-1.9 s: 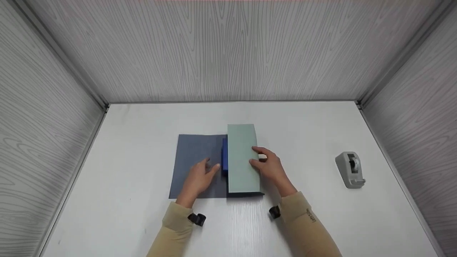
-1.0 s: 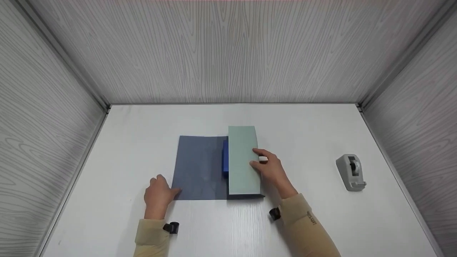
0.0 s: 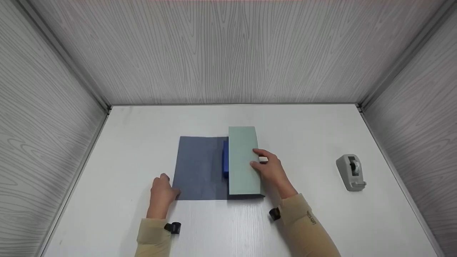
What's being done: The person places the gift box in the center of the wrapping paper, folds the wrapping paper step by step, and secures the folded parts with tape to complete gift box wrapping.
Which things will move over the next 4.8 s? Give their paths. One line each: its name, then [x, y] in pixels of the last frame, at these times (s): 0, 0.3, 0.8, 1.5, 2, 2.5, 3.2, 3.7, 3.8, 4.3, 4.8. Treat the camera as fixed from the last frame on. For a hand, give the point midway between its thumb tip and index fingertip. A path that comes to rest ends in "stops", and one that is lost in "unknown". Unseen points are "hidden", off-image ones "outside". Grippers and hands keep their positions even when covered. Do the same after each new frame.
green and blue wrapping paper: [221, 165] [221, 165] [221, 164] [221, 163] [222, 161] [231, 160] [239, 160] stops
left hand: [170, 181] [169, 180] [172, 171] [175, 162] [182, 155] [201, 149] [222, 149] [233, 151] [234, 151] [231, 150] [221, 149]

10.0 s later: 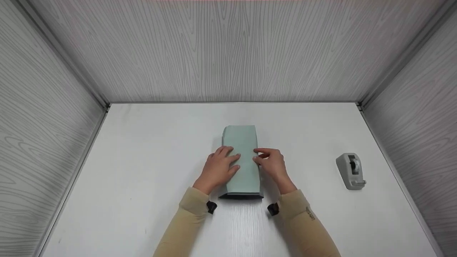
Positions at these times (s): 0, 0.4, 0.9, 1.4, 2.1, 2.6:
right hand: [251, 150] [251, 151] [279, 151] [333, 151] [358, 173] [358, 172]

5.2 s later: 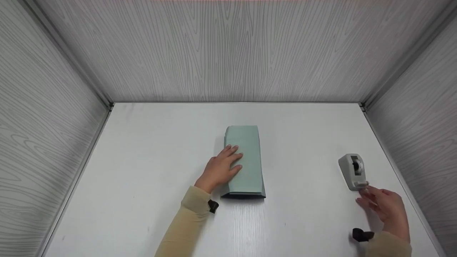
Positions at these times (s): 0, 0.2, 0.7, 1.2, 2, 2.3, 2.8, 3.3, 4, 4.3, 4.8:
piece of clear tape: [365, 185] [365, 185] [364, 186] [366, 185] [344, 177] [311, 168] [265, 163] [257, 153] stops
right hand: [362, 185] [361, 186] [363, 187] [363, 186] [342, 176] [310, 169] [264, 162] [257, 151] stops

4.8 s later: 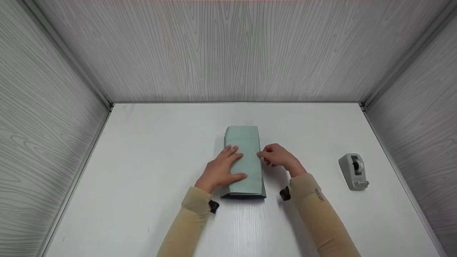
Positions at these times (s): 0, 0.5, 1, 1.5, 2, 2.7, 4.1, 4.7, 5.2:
right hand: [257, 153] [257, 153] [257, 153] [258, 152] [259, 149] [262, 148] [254, 160] [254, 165] [253, 160]

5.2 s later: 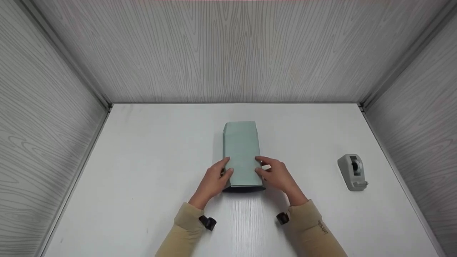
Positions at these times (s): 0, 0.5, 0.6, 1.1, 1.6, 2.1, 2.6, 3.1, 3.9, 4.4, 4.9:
right hand: [252, 160] [253, 152] [253, 153] [254, 154] [260, 170] [263, 178] [264, 179] [263, 165] [253, 157] stops

